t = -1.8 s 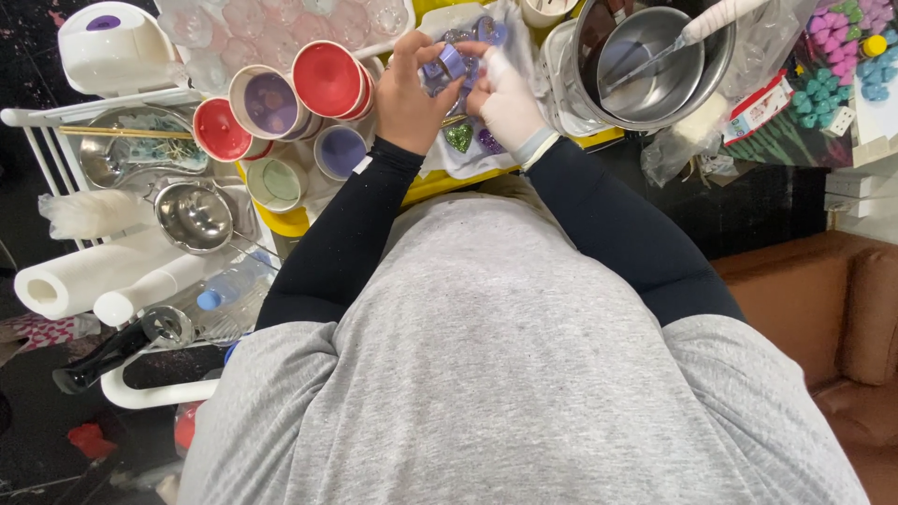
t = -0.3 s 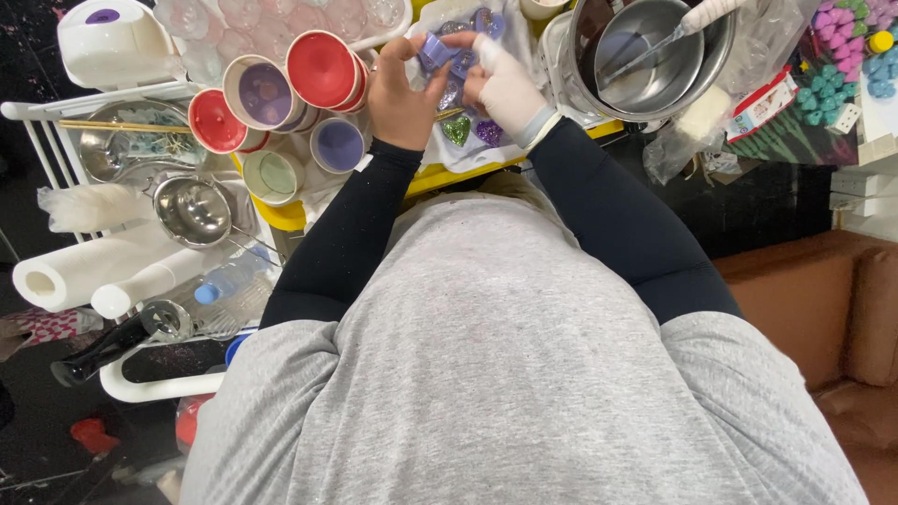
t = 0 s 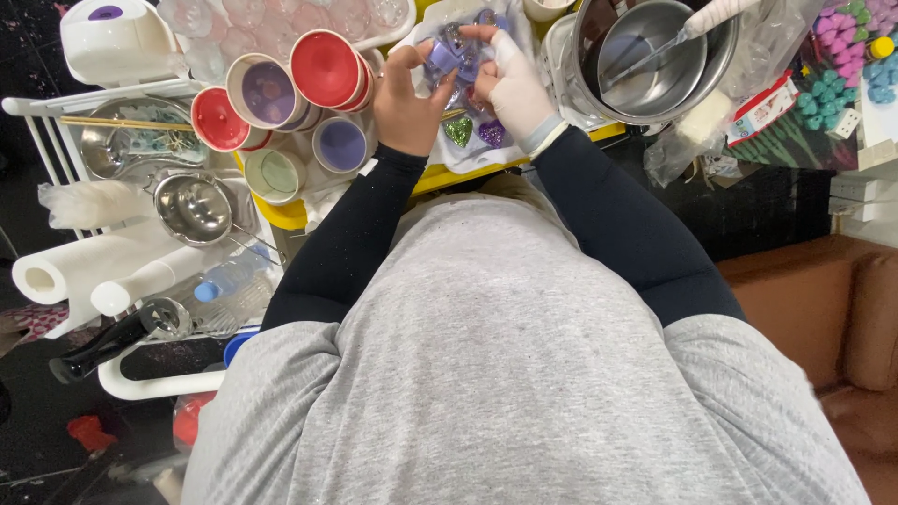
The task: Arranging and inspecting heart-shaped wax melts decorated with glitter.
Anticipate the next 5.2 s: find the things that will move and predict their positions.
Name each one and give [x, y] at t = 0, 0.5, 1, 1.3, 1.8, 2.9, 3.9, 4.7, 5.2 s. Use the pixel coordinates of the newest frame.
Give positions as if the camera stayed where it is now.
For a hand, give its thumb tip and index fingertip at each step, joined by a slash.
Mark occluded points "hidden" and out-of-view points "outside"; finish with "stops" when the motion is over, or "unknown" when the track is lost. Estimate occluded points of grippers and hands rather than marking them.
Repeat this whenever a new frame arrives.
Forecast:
lavender heart wax melt with light glitter: [442, 58] [448, 58] [459, 64] [462, 66] [460, 66] [435, 51] [431, 53] [468, 69] hidden
left hand: [452, 76]/[417, 57] [456, 74]/[427, 54] [472, 84]/[444, 56] [467, 87]/[440, 66] [463, 85]/[446, 57] [446, 64]/[418, 53] [444, 68]/[411, 67] [472, 82]/[448, 61] [513, 87]/[497, 38]
right hand: [481, 85]/[465, 31] [478, 104]/[454, 48] [485, 113]/[479, 49] [493, 107]/[488, 48] [481, 101]/[467, 54] [466, 97]/[440, 40] [465, 76]/[450, 13] [504, 135]/[503, 75] [543, 185]/[528, 147]

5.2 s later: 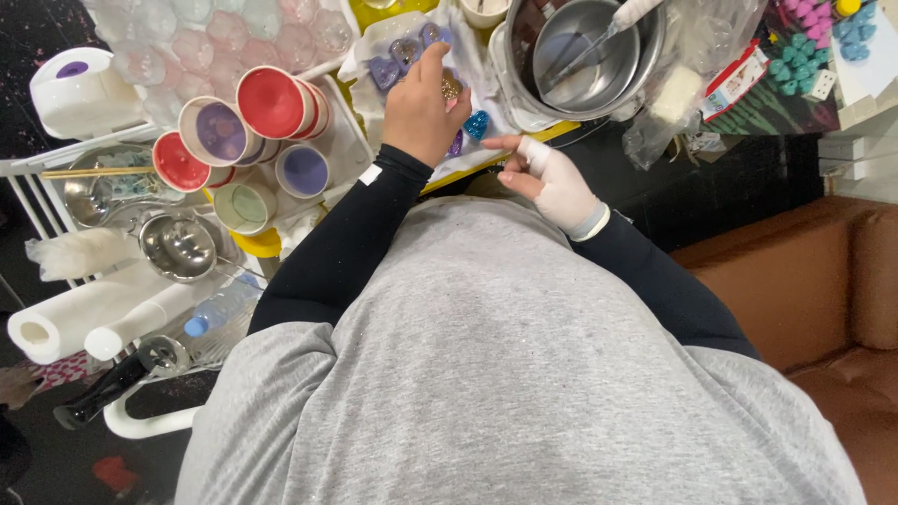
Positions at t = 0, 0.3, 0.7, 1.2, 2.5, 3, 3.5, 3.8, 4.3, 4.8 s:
thin gold tweezers: [405, 128] [405, 128] [405, 128] [405, 128] [405, 128] [423, 130] [425, 129] [427, 127] hidden hidden
left hand: [465, 90]/[443, 44] [465, 87]/[431, 45] [464, 97]/[427, 61] [419, 127]/[391, 116] [399, 107]/[408, 115] [412, 127]/[401, 133] [399, 126]/[393, 123] [409, 131]/[409, 123] [410, 111]/[443, 96] [433, 134]/[430, 88]
right hand: [502, 182]/[484, 146] [502, 195]/[479, 161] [509, 199]/[485, 171] [517, 203]/[490, 176] [503, 190]/[475, 167] [451, 142]/[454, 107] [454, 129]/[456, 97] [456, 131]/[457, 97] [446, 141]/[446, 99] [456, 133]/[448, 85]

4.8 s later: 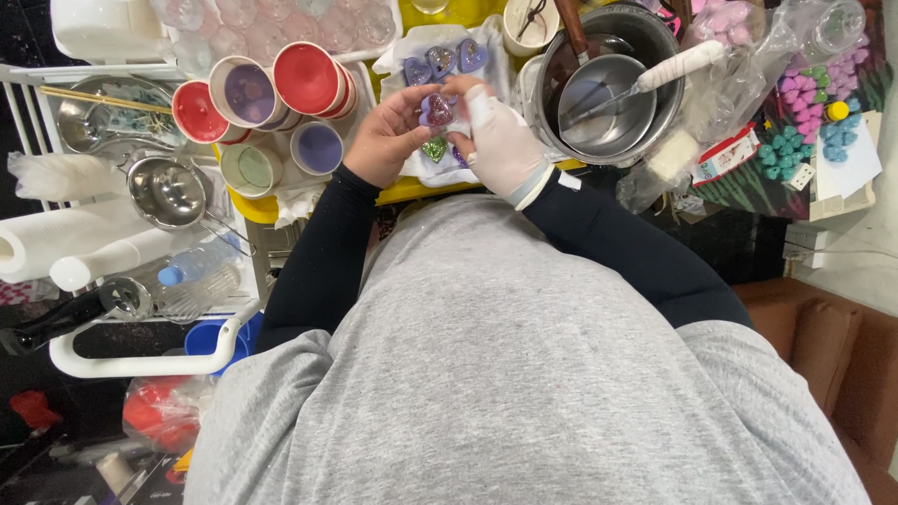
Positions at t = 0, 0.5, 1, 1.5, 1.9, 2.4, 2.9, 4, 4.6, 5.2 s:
lavender heart wax melt with pink glitter: [438, 109] [447, 117] [456, 134] [465, 146] [468, 115] [471, 83] [464, 79] [451, 79] [453, 82] [446, 57]
left hand: [431, 132]/[435, 88] [449, 140]/[438, 99] [465, 147]/[435, 107] [464, 169]/[473, 125] [460, 166]/[480, 115] [467, 113]/[469, 72] [467, 100]/[458, 66] [462, 102]/[449, 71] [465, 106]/[455, 74] [453, 81]/[444, 48]
right hand: [453, 135]/[452, 85] [465, 115]/[442, 102] [472, 115]/[435, 112] [465, 113]/[434, 110] [468, 114]/[442, 112] [475, 128]/[466, 97] [462, 150]/[473, 80] [463, 126]/[459, 87] [466, 131]/[462, 88] [457, 113]/[458, 63]

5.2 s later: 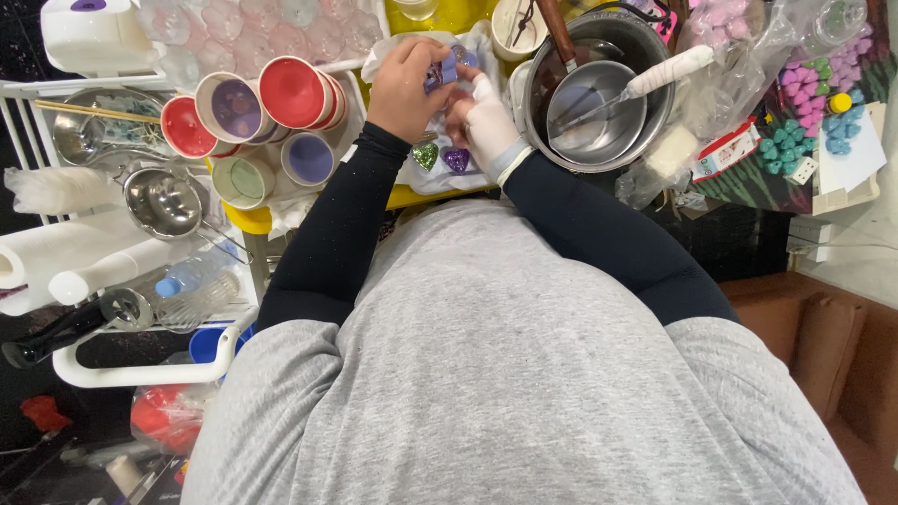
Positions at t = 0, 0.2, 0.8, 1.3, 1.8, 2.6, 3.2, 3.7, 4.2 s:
lavender heart wax melt with pink glitter: [441, 73] [439, 70] [458, 62] [477, 68] [480, 63] [474, 70] [432, 71] [414, 81] [414, 83]
left hand: [450, 87]/[440, 54] [448, 82]/[439, 50] [469, 76]/[456, 44] [486, 84]/[477, 52] [490, 75]/[479, 44] [485, 86]/[477, 54] [445, 83]/[426, 55] [429, 92]/[409, 72] [429, 95]/[405, 76]
right hand: [455, 118]/[455, 67] [453, 114]/[454, 63] [463, 112]/[475, 56] [473, 111]/[501, 64] [473, 107]/[501, 61] [475, 108]/[506, 58] [451, 121]/[458, 64] [437, 125]/[433, 68] [440, 131]/[424, 75]

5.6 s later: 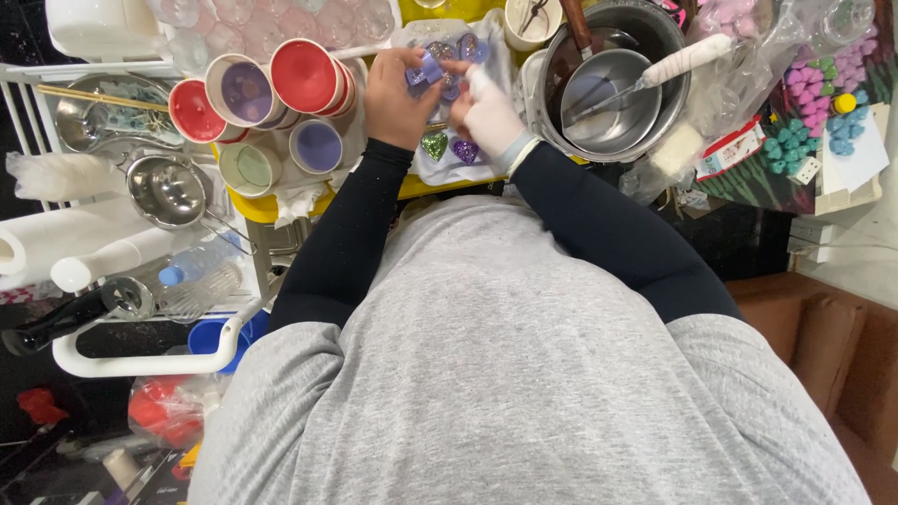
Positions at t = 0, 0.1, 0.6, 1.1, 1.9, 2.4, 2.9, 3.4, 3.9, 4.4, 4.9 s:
lavender heart wax melt with pink glitter: [424, 72] [433, 69] [466, 51] [467, 51] [429, 114] [452, 164] [435, 175] [438, 148] [434, 147] [425, 142] [425, 142]
left hand: [437, 82]/[415, 66] [444, 85]/[422, 67] [470, 74]/[446, 57] [474, 73]/[456, 46] [446, 118]/[419, 72] [468, 164]/[441, 111] [442, 176]/[428, 133] [444, 160]/[432, 131] [450, 154]/[427, 127] [397, 163]/[378, 147] [410, 133]/[384, 115]
right hand: [454, 116]/[443, 64] [461, 115]/[456, 59] [467, 110]/[489, 51] [453, 110]/[475, 45] [493, 179]/[478, 144] [475, 146]/[451, 134] [476, 146]/[443, 140] [562, 212]/[490, 173] [562, 209]/[491, 181] [487, 205]/[452, 186] [464, 211]/[435, 192]

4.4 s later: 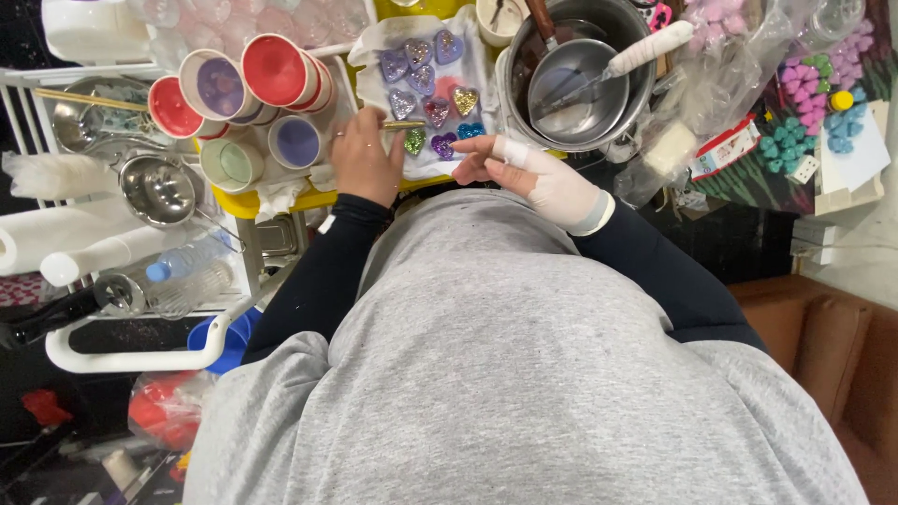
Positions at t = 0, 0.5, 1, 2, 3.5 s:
left hand: [401, 136]/[382, 120] [413, 106]/[388, 87] [324, 169]/[319, 160] [357, 125]/[353, 119] [450, 167]/[446, 132]
right hand: [489, 162]/[454, 149] [467, 172]/[438, 156] [393, 132]/[396, 113] [390, 121]/[394, 105] [445, 146]/[431, 113]

